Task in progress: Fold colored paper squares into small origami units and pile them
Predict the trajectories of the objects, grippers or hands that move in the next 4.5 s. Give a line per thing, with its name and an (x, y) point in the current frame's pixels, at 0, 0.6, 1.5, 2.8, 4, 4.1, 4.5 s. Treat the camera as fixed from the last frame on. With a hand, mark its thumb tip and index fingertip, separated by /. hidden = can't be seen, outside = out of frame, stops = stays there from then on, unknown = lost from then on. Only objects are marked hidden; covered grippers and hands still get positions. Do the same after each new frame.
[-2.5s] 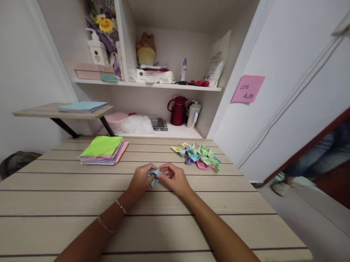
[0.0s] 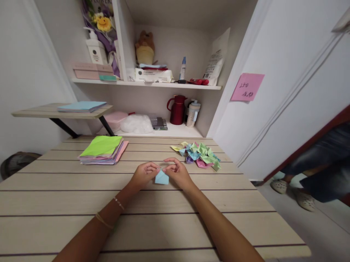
light blue origami paper: (162, 178) (162, 161) (161, 164) (161, 168) (165, 172) (165, 172) (161, 170)
right hand: (164, 170)/(165, 162) (164, 169)/(167, 162) (166, 170)/(164, 166) (163, 168)/(161, 164) (166, 173)/(163, 169) (167, 172)/(163, 168) (163, 173)/(162, 164)

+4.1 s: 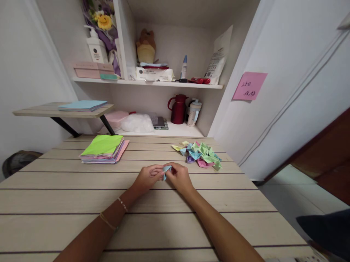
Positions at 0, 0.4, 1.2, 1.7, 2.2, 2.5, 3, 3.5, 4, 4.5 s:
light blue origami paper: (166, 171) (162, 169) (160, 171) (160, 169) (161, 168) (159, 168) (162, 171) (161, 167) (159, 167) (160, 163)
left hand: (164, 174)/(165, 169) (161, 173)/(163, 167) (163, 175)/(158, 167) (163, 172)/(162, 167) (160, 168)/(157, 164) (161, 172)/(160, 167) (161, 171)/(162, 166) (160, 168)/(158, 164) (157, 165)/(154, 161) (154, 162)/(152, 161)

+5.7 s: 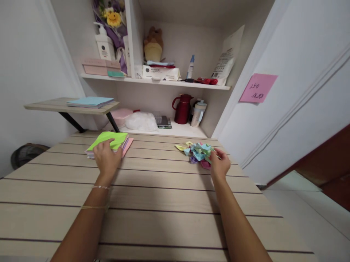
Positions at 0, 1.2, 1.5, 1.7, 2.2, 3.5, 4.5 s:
neon green paper square: (109, 140) (137, 149) (167, 157) (172, 153) (169, 163) (162, 159) (166, 160)
left hand: (121, 147)/(114, 141) (148, 159)/(150, 156) (166, 176)/(168, 168) (162, 167)/(154, 147) (158, 172)/(153, 148) (158, 160)/(159, 156) (161, 162)/(160, 164)
right hand: (212, 152)/(215, 150) (172, 169)/(177, 150) (169, 171)/(167, 168) (176, 164)/(175, 162) (178, 168)/(178, 161) (169, 181)/(166, 164) (167, 173)/(167, 170)

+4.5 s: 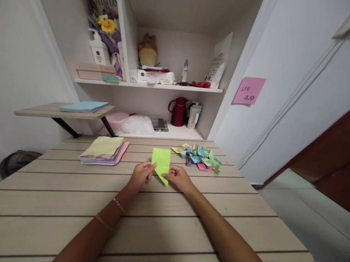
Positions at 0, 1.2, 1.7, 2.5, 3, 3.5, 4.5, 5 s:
neon green paper square: (161, 164) (162, 162) (160, 163) (163, 169) (163, 169) (166, 173) (159, 177) (162, 170)
left hand: (157, 166)/(156, 168) (161, 172)/(158, 168) (158, 166)/(156, 161) (160, 167)/(161, 168) (161, 169)/(162, 170) (163, 172)/(163, 172) (158, 170)/(159, 169) (159, 172)/(158, 167)
right hand: (163, 177)/(163, 174) (171, 167)/(173, 162) (168, 169)/(168, 168) (166, 172)/(165, 172) (167, 172)/(164, 172) (167, 173)/(165, 166) (166, 183)/(161, 173) (167, 181)/(163, 167)

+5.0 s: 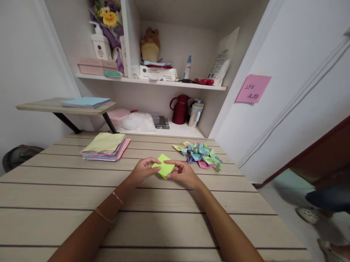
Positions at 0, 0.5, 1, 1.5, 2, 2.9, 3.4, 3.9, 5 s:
neon green paper square: (164, 167) (166, 171) (167, 168) (166, 176) (162, 157) (164, 162) (164, 174) (165, 166) (166, 175)
left hand: (160, 169)/(160, 164) (167, 185)/(163, 169) (169, 180)/(165, 170) (164, 171)/(164, 164) (160, 164)/(157, 161) (162, 171)/(159, 166) (163, 169)/(163, 166) (161, 165)/(161, 166) (163, 167)/(164, 169)
right hand: (168, 178)/(165, 164) (170, 167)/(169, 166) (169, 165)/(171, 160) (168, 169)/(166, 168) (166, 169)/(167, 164) (170, 168)/(171, 166) (168, 168)/(168, 166) (169, 166)/(167, 161) (171, 173)/(162, 167)

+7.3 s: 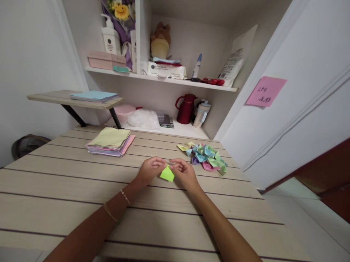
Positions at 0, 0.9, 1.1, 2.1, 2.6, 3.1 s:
neon green paper square: (167, 174) (170, 161) (168, 162) (167, 172) (168, 165) (171, 171)
left hand: (167, 167)/(166, 164) (169, 170)/(165, 162) (167, 165)/(164, 163) (168, 169)/(168, 168) (166, 164)/(164, 162) (171, 168)/(170, 170)

